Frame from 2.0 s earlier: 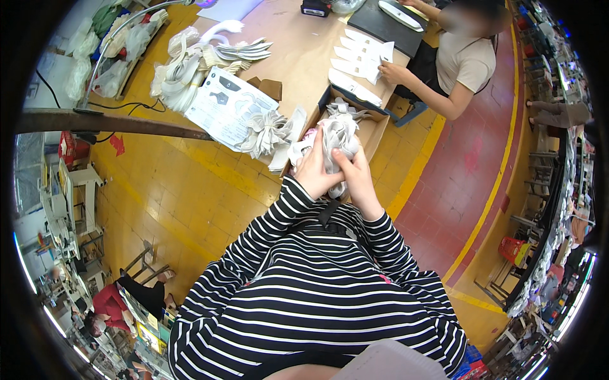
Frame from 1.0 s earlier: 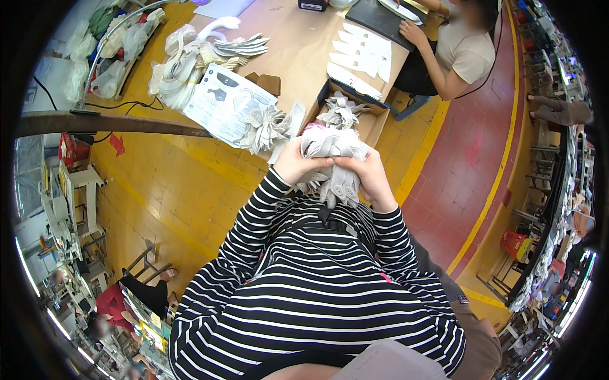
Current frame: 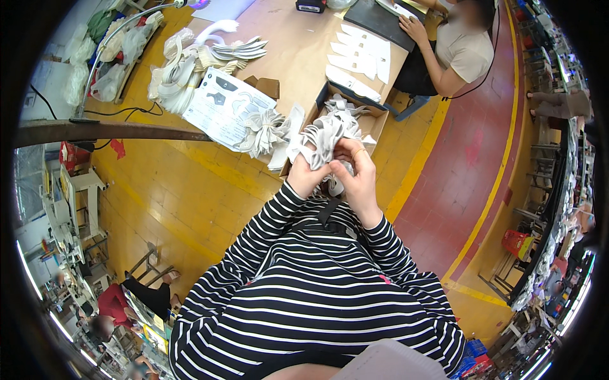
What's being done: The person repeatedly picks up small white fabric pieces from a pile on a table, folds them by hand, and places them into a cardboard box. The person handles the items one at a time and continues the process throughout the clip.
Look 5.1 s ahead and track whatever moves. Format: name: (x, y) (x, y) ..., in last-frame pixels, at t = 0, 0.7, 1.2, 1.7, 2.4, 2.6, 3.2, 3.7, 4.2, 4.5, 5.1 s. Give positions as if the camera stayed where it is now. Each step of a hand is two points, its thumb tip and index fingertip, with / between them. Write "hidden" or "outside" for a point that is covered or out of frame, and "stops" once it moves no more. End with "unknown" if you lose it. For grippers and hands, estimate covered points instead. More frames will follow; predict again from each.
bunch of white fabric pieces: (325, 138) (315, 145) (280, 151) (262, 152) (265, 141) (263, 132) (257, 127) (220, 122) (206, 123) (212, 118) (229, 109)
left hand: (334, 162)/(331, 139) (320, 152)/(319, 136) (269, 147)/(268, 135) (243, 152)/(241, 139) (256, 143)/(252, 132) (259, 135)/(257, 124) (259, 137)/(260, 125) (210, 123)/(215, 113) (200, 121)/(206, 108) (206, 116)/(210, 103) (228, 109)/(238, 102)
right hand: (330, 162)/(338, 143) (340, 153)/(335, 145) (373, 133)/(369, 131) (343, 95)/(346, 88) (304, 96)/(304, 92) (292, 91)/(290, 83) (277, 122)/(276, 115) (234, 100)/(239, 98) (299, 61)/(300, 61) (292, 95)/(295, 92) (236, 115)/(244, 99)

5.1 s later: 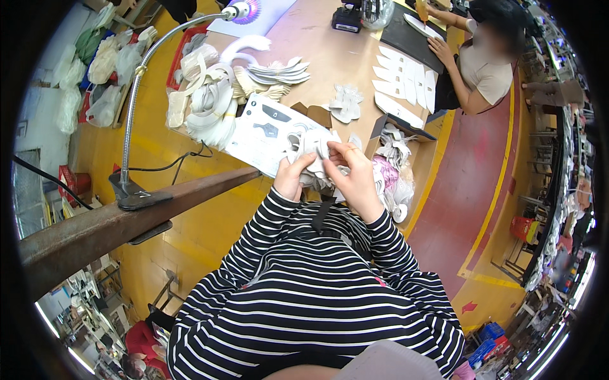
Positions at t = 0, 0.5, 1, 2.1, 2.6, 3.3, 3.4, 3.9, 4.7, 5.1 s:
bunch of white fabric pieces: (312, 155) (302, 162) (298, 161) (311, 160) (295, 164) (288, 166) (290, 165) (304, 161) (289, 159) (308, 153)
left hand: (312, 155)/(316, 144) (293, 158)/(296, 145) (290, 160)/(290, 144) (311, 163)/(308, 143) (297, 162)/(288, 142) (290, 162)/(283, 144) (293, 160)/(286, 142) (295, 147)/(305, 142) (289, 159)/(296, 144) (301, 151)/(311, 144)
right hand: (326, 164)/(331, 145) (357, 107)/(354, 107) (345, 121)/(346, 119) (332, 158)/(332, 138) (332, 124)/(328, 111) (349, 129)/(345, 112) (334, 135)/(333, 120) (326, 157)/(323, 147) (339, 116)/(341, 105) (319, 157)/(322, 139)

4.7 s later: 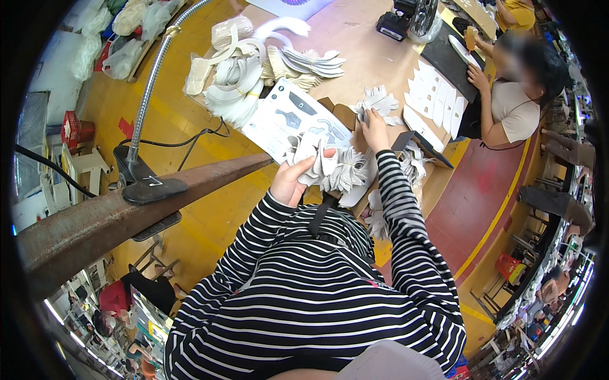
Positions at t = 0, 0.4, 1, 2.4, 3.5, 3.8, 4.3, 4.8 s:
bunch of white fabric pieces: (310, 157) (327, 154) (306, 159) (322, 159) (301, 156) (326, 151) (309, 155) (306, 163)
left hand: (311, 157)/(320, 142) (325, 151)/(335, 145) (290, 144)/(318, 142) (334, 176)/(336, 157) (306, 172)/(316, 147) (327, 171)/(335, 154) (321, 171)/(328, 153) (304, 165)/(318, 155)
right hand: (364, 120)/(368, 110) (342, 162)/(349, 144) (393, 98)/(392, 93) (340, 167)/(340, 154) (357, 136)/(359, 122) (338, 160)/(342, 141) (396, 108)/(392, 100) (368, 122)/(369, 115)

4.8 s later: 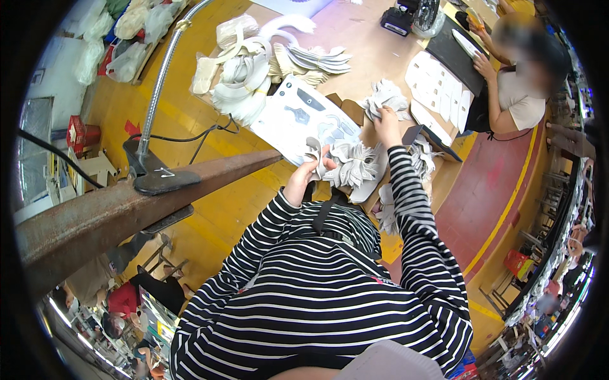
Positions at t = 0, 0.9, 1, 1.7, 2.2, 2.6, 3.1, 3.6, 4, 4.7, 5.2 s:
bunch of white fabric pieces: (315, 159) (386, 102) (386, 102) (386, 102) (386, 102) (386, 102) (386, 102) (386, 102) (386, 102) (386, 98) (385, 95)
left hand: (314, 160)/(328, 150) (325, 162)/(338, 163) (314, 162)/(324, 166) (300, 156)/(307, 171) (312, 148)/(315, 164) (313, 154)/(315, 167) (309, 162)/(305, 165) (321, 156)/(320, 160) (331, 172)/(334, 167) (303, 180)/(304, 165) (306, 174)/(308, 160)
right hand: (376, 117)/(377, 110) (395, 122)/(391, 121) (408, 100)/(405, 98) (400, 127)/(404, 121) (421, 165)/(424, 164) (422, 149)/(427, 151) (427, 168)/(428, 166) (436, 173)/(438, 166) (349, 172)/(347, 158) (372, 116)/(377, 102) (378, 105)/(385, 98)

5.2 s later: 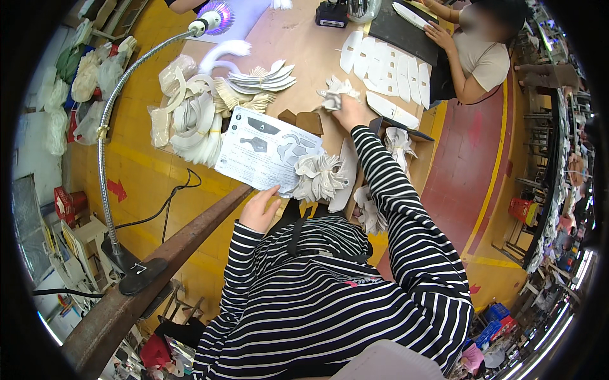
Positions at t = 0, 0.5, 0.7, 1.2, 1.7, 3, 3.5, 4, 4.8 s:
bunch of white fabric pieces: (339, 95) (339, 148) (339, 156) (319, 194) (319, 251) (383, 214) (451, 184) (393, 230) (307, 271)
tied bundle of white fabric pieces: (399, 146) (399, 146) (399, 146) (399, 146) (399, 146) (383, 146) (393, 149) (403, 153) (403, 153)
left hand: (277, 202)/(276, 187) (351, 191)/(314, 116) (352, 188)/(339, 136) (330, 223)/(334, 204) (322, 261)/(340, 242) (386, 220)/(379, 208) (426, 172)/(408, 151) (406, 234)/(397, 212) (309, 279)/(306, 242)
right hand: (335, 108)/(340, 98) (348, 161)/(343, 133) (337, 174)/(348, 143) (384, 225)/(385, 208) (327, 262)/(326, 232) (384, 151)/(389, 142) (462, 199)/(454, 182) (411, 231)/(411, 227) (324, 279)/(328, 277)

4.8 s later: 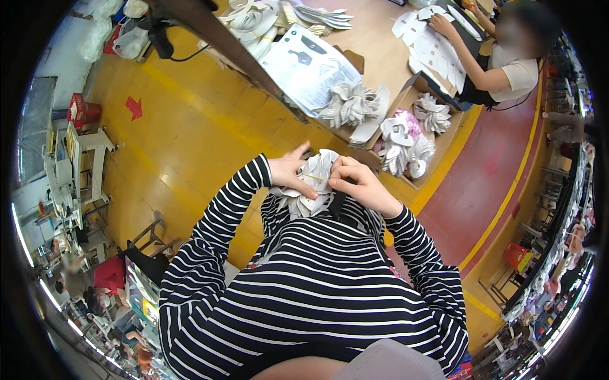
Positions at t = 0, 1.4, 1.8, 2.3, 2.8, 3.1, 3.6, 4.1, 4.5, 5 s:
bunch of white fabric pieces: (312, 183) (349, 137) (344, 119) (319, 105) (318, 101) (319, 108) (319, 109) (306, 109) (297, 113) (296, 115)
left hand: (311, 195)/(319, 156) (337, 154)/(364, 113) (332, 135)/(366, 112) (309, 118)/(341, 99) (314, 111)/(335, 91) (308, 117)/(332, 100) (308, 120)/(333, 101) (299, 120)/(320, 99) (292, 125)/(308, 100) (290, 128)/(306, 101)
right hand: (333, 182)/(338, 186) (400, 99)/(383, 96) (429, 103)/(417, 91) (413, 73)/(399, 67) (359, 78)/(346, 78) (386, 94)/(376, 96) (368, 94)/(365, 98) (345, 87)/(345, 93) (340, 61)/(343, 68) (347, 70)/(345, 76)

